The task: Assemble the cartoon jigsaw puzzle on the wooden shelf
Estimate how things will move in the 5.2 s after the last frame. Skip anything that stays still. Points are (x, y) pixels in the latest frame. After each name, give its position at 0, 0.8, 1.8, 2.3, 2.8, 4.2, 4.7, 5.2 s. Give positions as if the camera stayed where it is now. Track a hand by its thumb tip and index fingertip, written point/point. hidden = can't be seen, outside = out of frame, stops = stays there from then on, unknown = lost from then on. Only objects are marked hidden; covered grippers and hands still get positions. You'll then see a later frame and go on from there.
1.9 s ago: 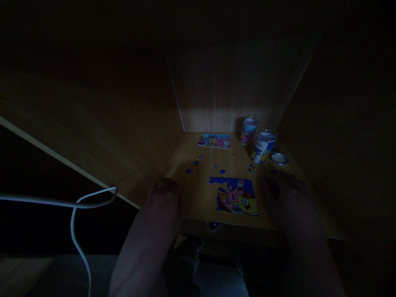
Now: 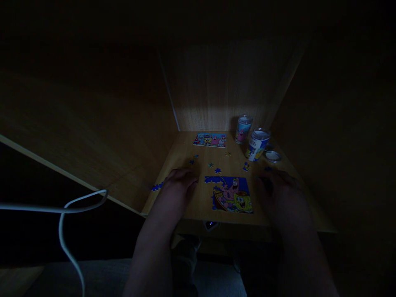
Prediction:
left hand: (194, 183)/(200, 181) (200, 181)/(203, 179) (202, 179)/(206, 178) (193, 185)/(207, 181) (197, 184)/(208, 182) (193, 182)/(204, 178) (194, 184)/(206, 182) (196, 180)/(205, 177)

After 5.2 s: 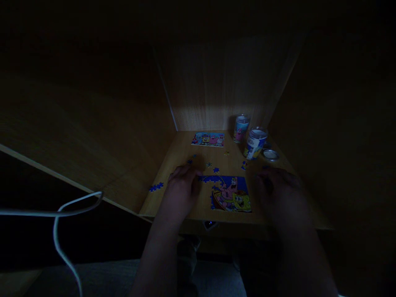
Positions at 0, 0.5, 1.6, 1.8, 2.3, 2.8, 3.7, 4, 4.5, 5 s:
blue jigsaw piece: (153, 188) (153, 188) (153, 188) (153, 188) (153, 188) hidden hidden hidden hidden (193, 193)
left hand: (194, 180)/(203, 177) (197, 179)/(202, 177) (198, 182)/(205, 182) (199, 183)/(205, 184) (183, 181)/(190, 170) (166, 197)/(179, 182) (175, 198)/(180, 186) (186, 191)/(190, 184) (172, 203)/(187, 199) (189, 195)/(191, 196)
right hand: (258, 178)/(257, 176) (215, 196)/(208, 188) (211, 197)/(204, 193) (211, 197)/(204, 193) (234, 185)/(232, 184) (257, 177)/(256, 177) (256, 176)/(256, 178) (261, 174)/(260, 176) (286, 171)/(277, 174) (333, 176)/(291, 178)

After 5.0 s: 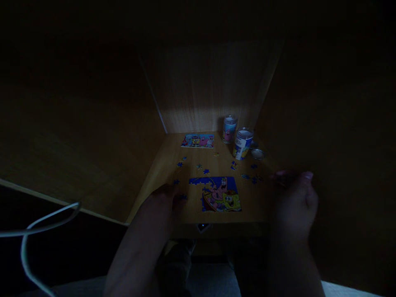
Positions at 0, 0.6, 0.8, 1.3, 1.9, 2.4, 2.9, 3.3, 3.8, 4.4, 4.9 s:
dark blue jigsaw piece: (254, 180) hidden hidden hidden hidden (242, 177) (230, 187) (226, 186) (223, 189) (208, 185) (207, 183)
left hand: (180, 199)/(182, 200) (177, 195)/(181, 196) (176, 196)/(180, 197) (175, 195)/(179, 194) (175, 195)/(179, 195) (182, 190)/(184, 190) (223, 196)/(224, 184) (223, 196)/(225, 184) (221, 197)/(226, 187) (208, 191)/(207, 186) (198, 189)/(209, 189)
right hand: (311, 172)/(276, 176) (256, 182)/(257, 180) (255, 181)/(257, 181) (252, 180)/(258, 182) (250, 184)/(253, 188) (245, 180)/(243, 178) (231, 183)/(229, 183) (229, 182)/(229, 186) (227, 185)/(225, 189) (226, 184)/(223, 186) (224, 186)/(222, 188)

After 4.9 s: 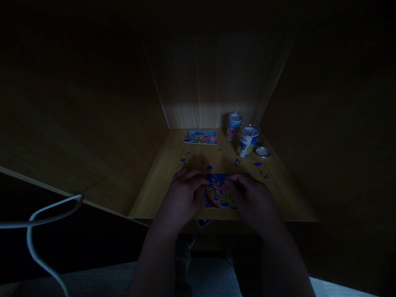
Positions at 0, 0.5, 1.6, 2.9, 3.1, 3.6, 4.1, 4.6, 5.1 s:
blue jigsaw piece: (181, 189) (181, 189) (181, 189) (181, 189) (181, 189) (184, 188) (195, 188) stops
left hand: (200, 185)/(212, 185) (203, 188)/(216, 187) (203, 190)/(217, 187) (170, 183)/(177, 180) (176, 185)/(179, 187) (182, 191)/(184, 193) (192, 191)/(195, 189) (195, 188)/(197, 187) (193, 184)/(198, 185)
right hand: (227, 183)/(225, 185) (226, 184)/(223, 185) (224, 185)/(222, 187) (252, 174)/(250, 176) (248, 174)/(247, 177) (245, 175)/(244, 177) stops

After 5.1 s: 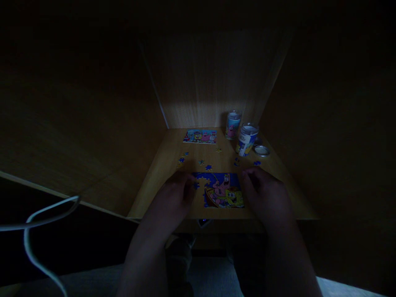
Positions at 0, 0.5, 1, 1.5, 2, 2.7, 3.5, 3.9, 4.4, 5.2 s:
blue jigsaw piece: (196, 186) (196, 185) (196, 184) (198, 186) (199, 186) (206, 182) (206, 182) hidden hidden (208, 183)
left hand: (192, 184)/(197, 184) (196, 185)/(197, 186) (196, 186)/(197, 186) (194, 183)/(201, 183) (196, 186)/(198, 186) (205, 180)/(210, 180) (203, 181)/(209, 182) (200, 183)/(211, 186) (200, 184)/(209, 186) (178, 183)/(185, 183)

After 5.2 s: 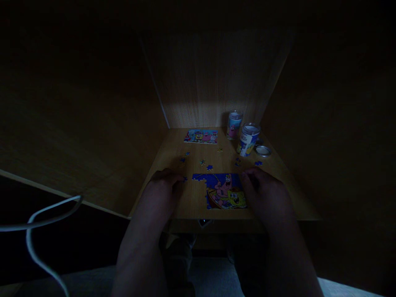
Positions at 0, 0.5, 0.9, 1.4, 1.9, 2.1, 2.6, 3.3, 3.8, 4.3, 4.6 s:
blue jigsaw piece: (184, 178) (193, 181) (194, 185) (193, 182) (193, 181) (193, 181) (193, 181) (193, 181) (183, 180) hidden hidden
left hand: (179, 183)/(186, 183) (193, 188)/(198, 188) (192, 188)/(194, 187) (191, 184)/(193, 183) (192, 184)/(196, 184) (191, 183)/(194, 183) (192, 184)/(193, 184) (192, 184)/(192, 186) (181, 183)/(181, 186) (183, 173)/(185, 170) (186, 172)/(185, 161)

